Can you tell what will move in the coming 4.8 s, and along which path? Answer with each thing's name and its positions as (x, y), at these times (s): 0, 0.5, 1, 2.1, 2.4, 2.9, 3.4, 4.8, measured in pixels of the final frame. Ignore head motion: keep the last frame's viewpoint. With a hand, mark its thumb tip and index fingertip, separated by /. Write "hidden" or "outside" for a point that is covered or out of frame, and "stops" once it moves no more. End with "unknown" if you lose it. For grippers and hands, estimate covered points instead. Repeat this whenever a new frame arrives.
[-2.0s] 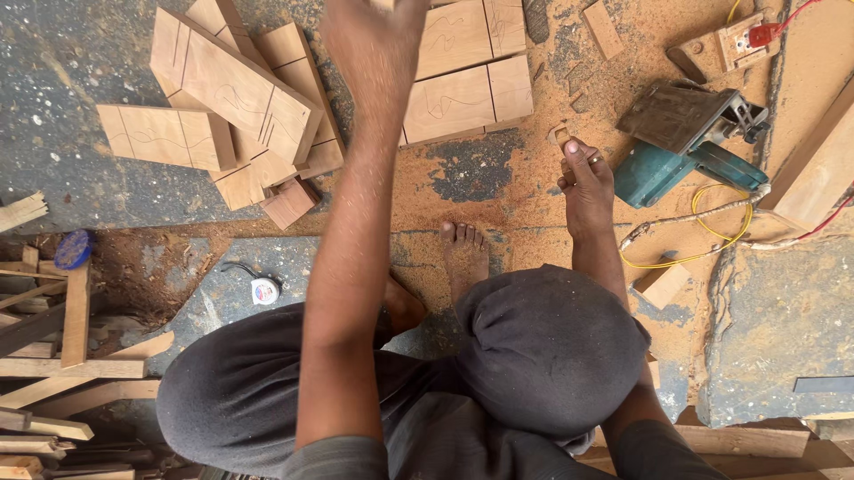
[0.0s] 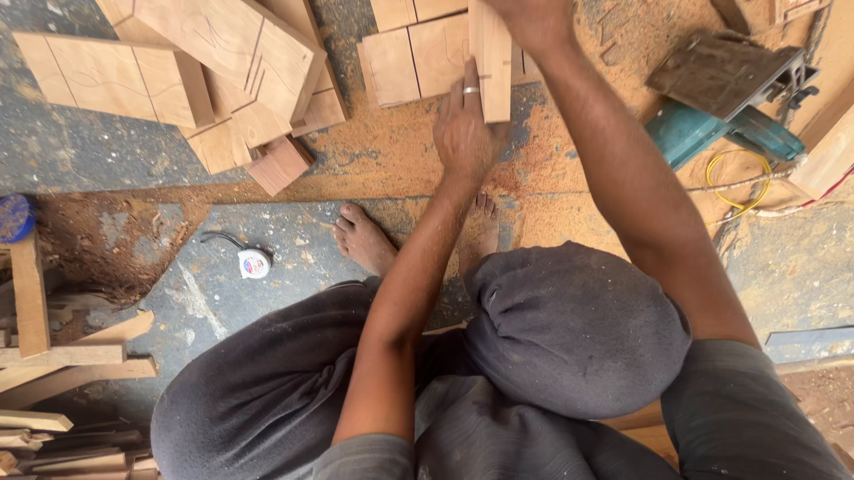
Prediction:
small flat wooden sanding stick: hidden (478, 11) (474, 15) (543, 87) (559, 104) (565, 120) (549, 123) (520, 114)
wooden board with saw cuts: (491, 47) (485, 35) (482, 21) (481, 36) (392, 101) (156, 75) (170, 57) (170, 57)
wooden board with saw cuts: (438, 56) (438, 56) (438, 56) (438, 56) (438, 56) (438, 56) (467, 74) (497, 33)
left hand: (502, 117)/(463, 61) (530, 130)/(465, 65) (519, 81)/(466, 30) (491, 100)/(454, 22) (416, 123)/(348, 54) (227, 29)/(170, 29) (415, 97)/(360, 86) (490, 125)/(459, 75)
right hand: (461, 15)/(499, 3) (455, 21)/outside (450, 33)/(485, 14) outside (566, 109)/(568, 116) (575, 125)/(567, 124) (549, 104)/(567, 84) (534, 134)/(530, 107)

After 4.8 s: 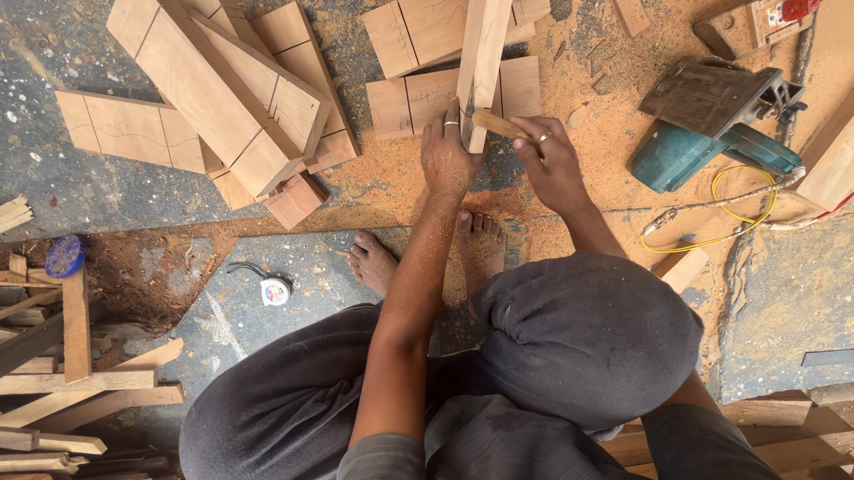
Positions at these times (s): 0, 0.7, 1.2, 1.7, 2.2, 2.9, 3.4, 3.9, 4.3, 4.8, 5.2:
small flat wooden sanding stick: (504, 127) (474, 114) (466, 121) (468, 57) (473, 67) (479, 78) (517, 101) (551, 123) (576, 138) (600, 143) (506, 120)
wooden board with saw cuts: (483, 60) (480, 57) (479, 54) (483, 71) (483, 79) (490, 41) (487, 46) (481, 29) (492, 72) (463, 27) (476, 56)
left hand: (482, 142)/(450, 98) (501, 131)/(458, 76) (496, 125)/(455, 77) (498, 126)/(458, 76) (503, 140)/(463, 89) (493, 118)/(470, 77) (486, 114)/(464, 65) (485, 116)/(461, 64) (501, 65)/(459, 11) (459, 32)/(424, 9) (486, 137)/(454, 92)
right hand: (518, 144)/(514, 121) (500, 126)/(495, 102) (494, 131)/(485, 111) (496, 63)/(493, 48) unknown

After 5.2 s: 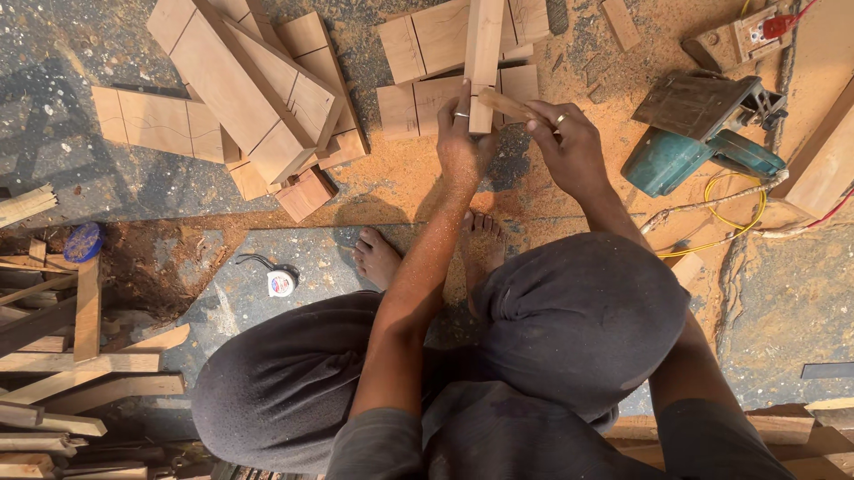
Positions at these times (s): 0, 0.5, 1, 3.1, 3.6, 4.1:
small flat wooden sanding stick: (510, 107) (471, 113) (480, 48) hidden (561, 139) (554, 129)
wooden board with saw cuts: (483, 47) (478, 40) (479, 48) (479, 45) (256, 60) (263, 52)
left hand: (491, 126)/(462, 82) (499, 112)/(462, 66) (498, 110)/(468, 65) (492, 122)/(466, 73) (291, 73)/(232, 45) (303, 61)/(243, 34)
right hand: (532, 126)/(532, 106) (495, 122)/(491, 104) (505, 62)/(502, 45) unknown

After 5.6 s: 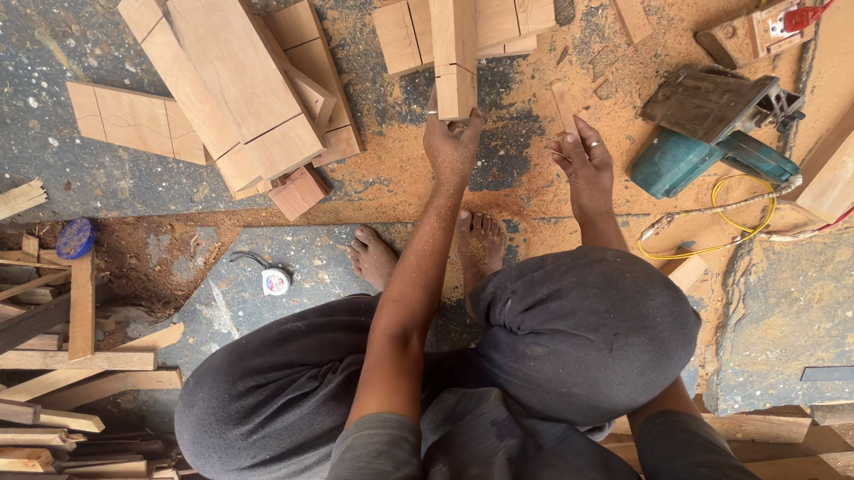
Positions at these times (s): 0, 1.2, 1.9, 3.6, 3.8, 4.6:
small flat wooden sanding stick: (566, 113) hidden hidden hidden (526, 40) (558, 124)
wooden board with saw cuts: (454, 47) (482, 74) (480, 81) (479, 84) (479, 74) (466, 61)
left hand: (476, 109)/(437, 76) (489, 115)/(453, 65) (492, 132)/(456, 85) (484, 139)/(452, 96) (486, 120)/(448, 76) (462, 78)/(432, 58)
right hand: (571, 135)/(570, 120) (488, 53)/(492, 48) unknown

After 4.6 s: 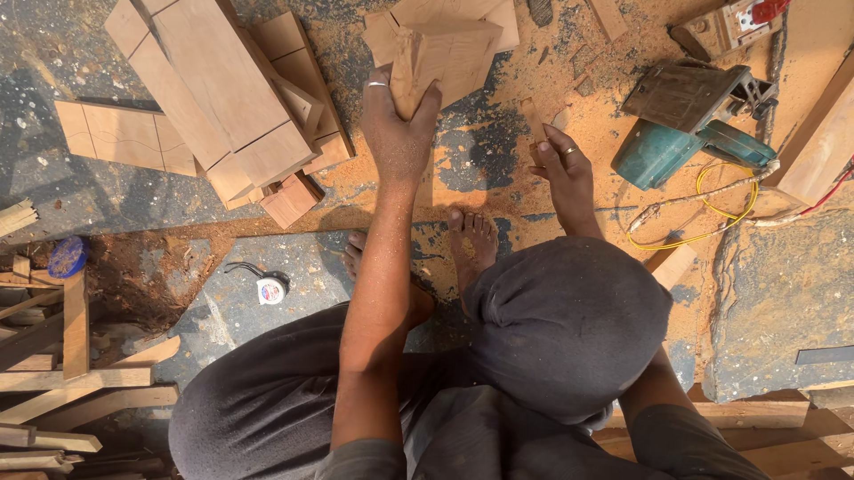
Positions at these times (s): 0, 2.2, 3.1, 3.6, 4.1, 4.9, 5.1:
small flat wooden sanding stick: (536, 123) hidden (447, 109) (441, 76) (481, 85) (544, 100) (472, 89)
wooden board with saw cuts: (443, 64) (429, 87) (438, 70) (436, 65) (441, 37) (396, 40) (424, 60)
left hand: (435, 79)/(407, 61) (474, 140)/(438, 98) (478, 128)/(452, 98) (472, 133)/(439, 90) (477, 125)/(439, 84) (429, 71)/(393, 47) (442, 120)/(417, 82)

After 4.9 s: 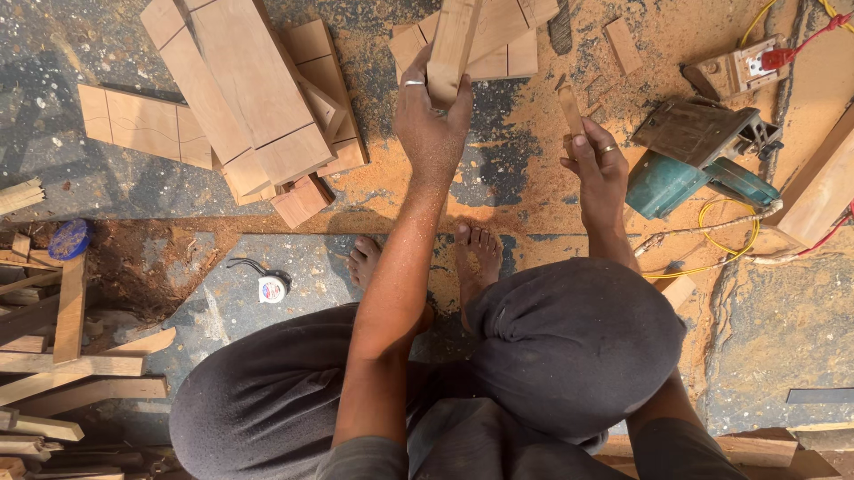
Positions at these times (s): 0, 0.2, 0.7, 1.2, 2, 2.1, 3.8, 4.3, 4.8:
small flat wooden sanding stick: (571, 112) (501, 97) (499, 113) (535, 128) (557, 129) (559, 129) (498, 151) (499, 124) (508, 96)
wooden board with saw cuts: (454, 40) (464, 63) (434, 65) (368, 57) (369, 66) stops
wooden board with saw cuts: (491, 24) (491, 24) (491, 24) (491, 24) (476, 61) (480, 67) (510, 110) (505, 136) (513, 138)
left hand: (464, 75)/(430, 49) (466, 126)/(444, 87) (467, 120)/(427, 89) (460, 85)/(425, 43) (468, 113)/(445, 91) (462, 124)/(448, 94) (516, 146)/(491, 112) (511, 154)/(492, 125) (516, 198)/(485, 156)
right hand: (581, 136)/(579, 120) (520, 117)/(520, 96) (516, 131)/(516, 111) (546, 149)/(545, 137) (564, 152)/(562, 140) (566, 152)/(564, 141) (519, 159)/(516, 144) (526, 143)/(523, 130) (540, 116)/(538, 102)

